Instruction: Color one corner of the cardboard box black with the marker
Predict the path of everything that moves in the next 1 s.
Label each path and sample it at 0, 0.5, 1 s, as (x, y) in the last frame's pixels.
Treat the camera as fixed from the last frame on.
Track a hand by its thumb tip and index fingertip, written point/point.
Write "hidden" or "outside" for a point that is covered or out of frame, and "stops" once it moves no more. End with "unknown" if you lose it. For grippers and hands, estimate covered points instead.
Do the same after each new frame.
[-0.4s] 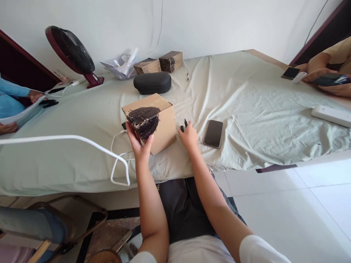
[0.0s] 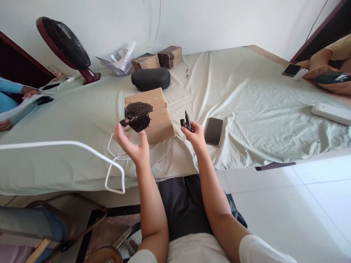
black marker: (189, 123) (182, 133) (185, 140)
black marker cap: (183, 123) (162, 129) (162, 136)
left hand: (144, 132)/(123, 124) (159, 131)/(163, 126) (163, 132)/(162, 133)
right hand: (180, 127)/(182, 127) (175, 137)/(170, 131) (183, 143)/(172, 136)

